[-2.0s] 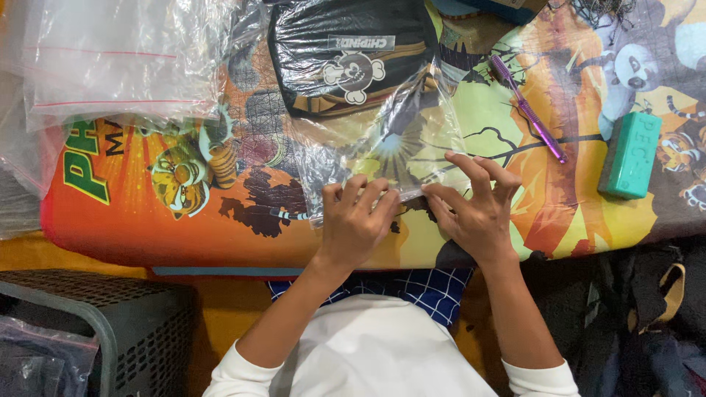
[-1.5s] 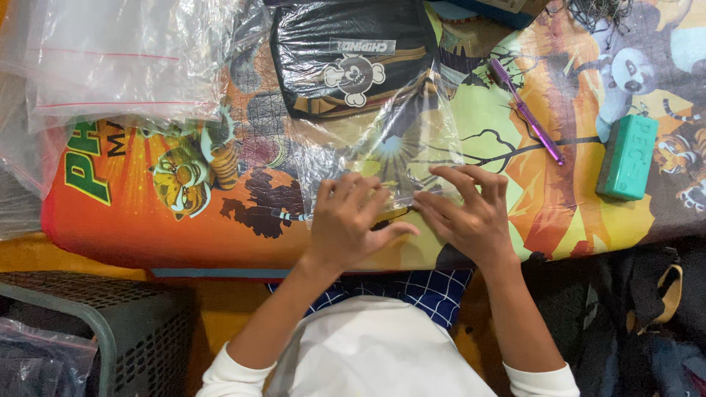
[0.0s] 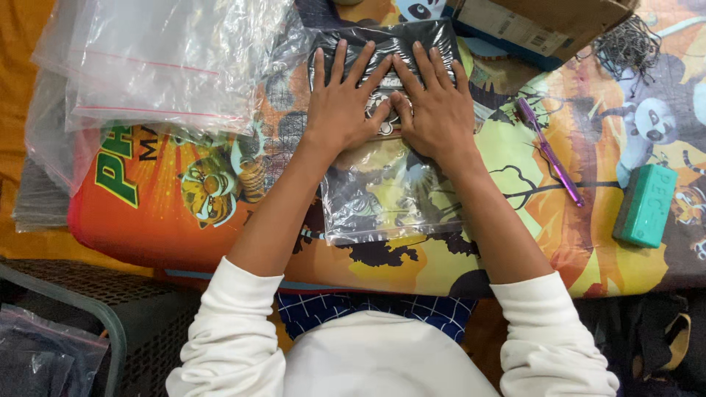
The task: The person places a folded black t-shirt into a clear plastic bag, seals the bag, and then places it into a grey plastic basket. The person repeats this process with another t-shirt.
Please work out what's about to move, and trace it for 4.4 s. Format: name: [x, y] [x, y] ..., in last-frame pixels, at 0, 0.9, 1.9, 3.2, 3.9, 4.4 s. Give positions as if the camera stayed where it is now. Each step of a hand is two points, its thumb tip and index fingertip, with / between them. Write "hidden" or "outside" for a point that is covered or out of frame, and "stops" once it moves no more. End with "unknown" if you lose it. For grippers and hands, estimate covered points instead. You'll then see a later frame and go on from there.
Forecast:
left hand: [390, 103]/[389, 56] [394, 183]/[391, 136] [324, 240]/[339, 230] [331, 233]/[331, 232] stops
right hand: [394, 96]/[393, 57] [395, 171]/[397, 130] [364, 236]/[363, 235] [352, 230]/[350, 232] [350, 231]/[348, 234] [348, 234]/[347, 235]

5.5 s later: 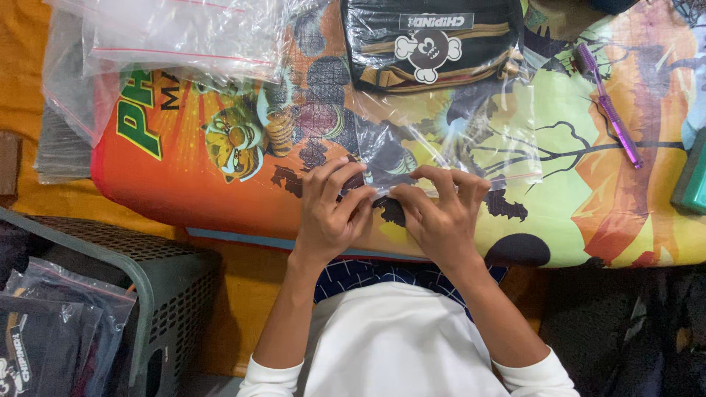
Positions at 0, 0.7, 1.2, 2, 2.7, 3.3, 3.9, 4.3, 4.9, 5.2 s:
left hand: [374, 191]/[374, 191] [378, 192]/[379, 191] [384, 193]/[384, 194] [390, 194]/[388, 192] [390, 191]/[392, 189] [391, 190]/[389, 189] [407, 186]/[400, 187] [413, 182]/[407, 182] [408, 182]/[407, 185] [402, 182]/[406, 184]
right hand: [403, 187]/[399, 194] [399, 187]/[401, 195] [403, 188]/[402, 197] [414, 190]/[410, 194] [413, 188]/[410, 194] [421, 189]/[417, 194] [421, 187]/[423, 193] [439, 183]/[439, 189] stops

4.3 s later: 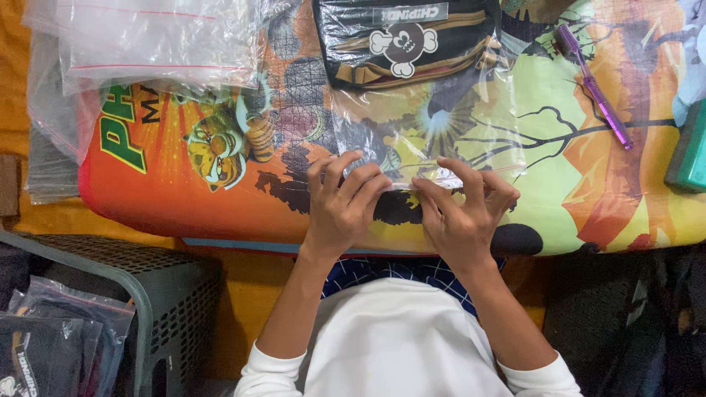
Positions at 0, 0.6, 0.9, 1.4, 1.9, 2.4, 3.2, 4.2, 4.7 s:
left hand: [394, 180]/[389, 180] [389, 180]/[388, 183] [384, 180]/[388, 182] [386, 179]/[387, 181] [388, 179]/[387, 180] [389, 177]/[389, 178] [448, 110]/[456, 55] [421, 190]/[410, 151] [405, 170]/[401, 171]
right hand: [421, 179]/[421, 185] [420, 178]/[421, 185] [420, 176]/[423, 186] [417, 178]/[422, 182] [400, 179]/[403, 183] [404, 176]/[408, 188] [420, 179]/[409, 191] [423, 184]/[417, 182] [429, 170]/[424, 173]

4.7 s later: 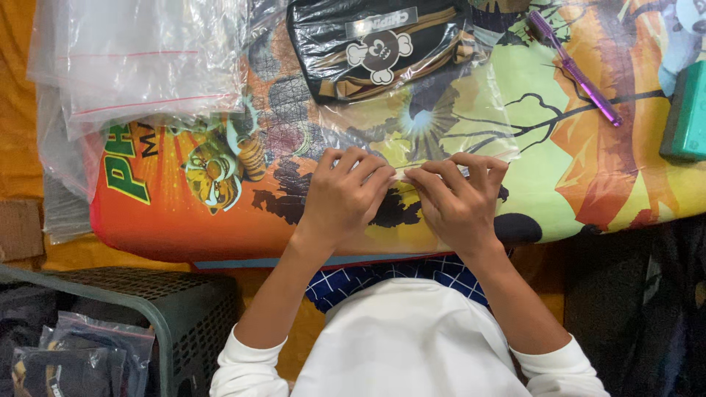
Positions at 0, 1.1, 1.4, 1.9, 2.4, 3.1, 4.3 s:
left hand: [391, 173]/[387, 174] [397, 175]/[398, 176] [399, 177]/[401, 178] [407, 176]/[407, 178] [402, 176]/[411, 178] [402, 179]/[400, 179] [412, 181]/[414, 179]
right hand: [415, 170]/[410, 174] [426, 172]/[428, 176] [427, 170]/[429, 176] [431, 167]/[433, 177] [439, 171]/[448, 170] [448, 163]/[456, 183] [438, 168]/[446, 180]

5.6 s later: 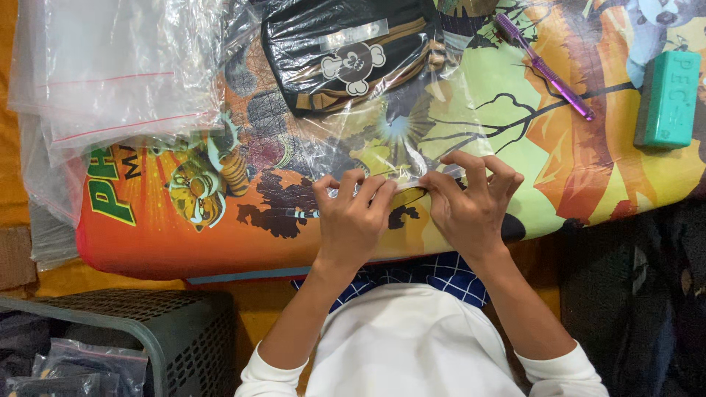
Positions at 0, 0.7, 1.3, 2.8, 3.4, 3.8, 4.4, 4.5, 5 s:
left hand: [389, 184]/[391, 186] [379, 190]/[382, 193] [393, 186]/[395, 187] [424, 186]/[417, 170] [455, 167]/[459, 172] [457, 169]/[467, 166] [476, 163]/[473, 172] [472, 162]/[471, 173] [436, 178]/[450, 180]
right hand: [427, 170]/[431, 184] [449, 165]/[454, 179] [446, 168]/[451, 177] [482, 153]/[492, 167] [496, 158]/[496, 165] [495, 159]/[493, 164] [490, 164]/[491, 169] [488, 165]/[490, 172] [502, 166]/[491, 172]

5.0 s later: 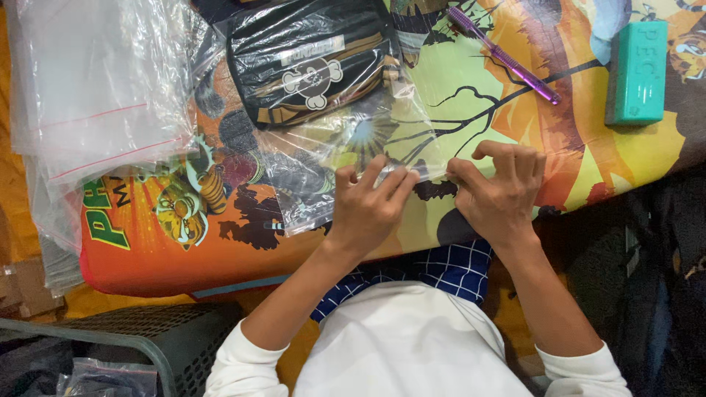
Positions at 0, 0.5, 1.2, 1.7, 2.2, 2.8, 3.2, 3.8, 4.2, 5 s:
left hand: [399, 180]/[413, 180] [370, 190]/[381, 190] [340, 211]/[341, 212] [312, 220]/[310, 219] [300, 218]/[298, 217] [298, 214]/[300, 217] [292, 210]/[296, 218] [286, 211]/[282, 215] [288, 212]/[284, 217] [347, 199]/[347, 199]
right hand: [466, 160]/[455, 167] [468, 157]/[462, 170] [478, 153]/[467, 166] [471, 154]/[469, 168] [467, 177]/[448, 161] [330, 214]/[315, 218] [363, 204]/[350, 207] [424, 161]/[433, 186] [449, 169]/[456, 184] [393, 191]/[391, 190]

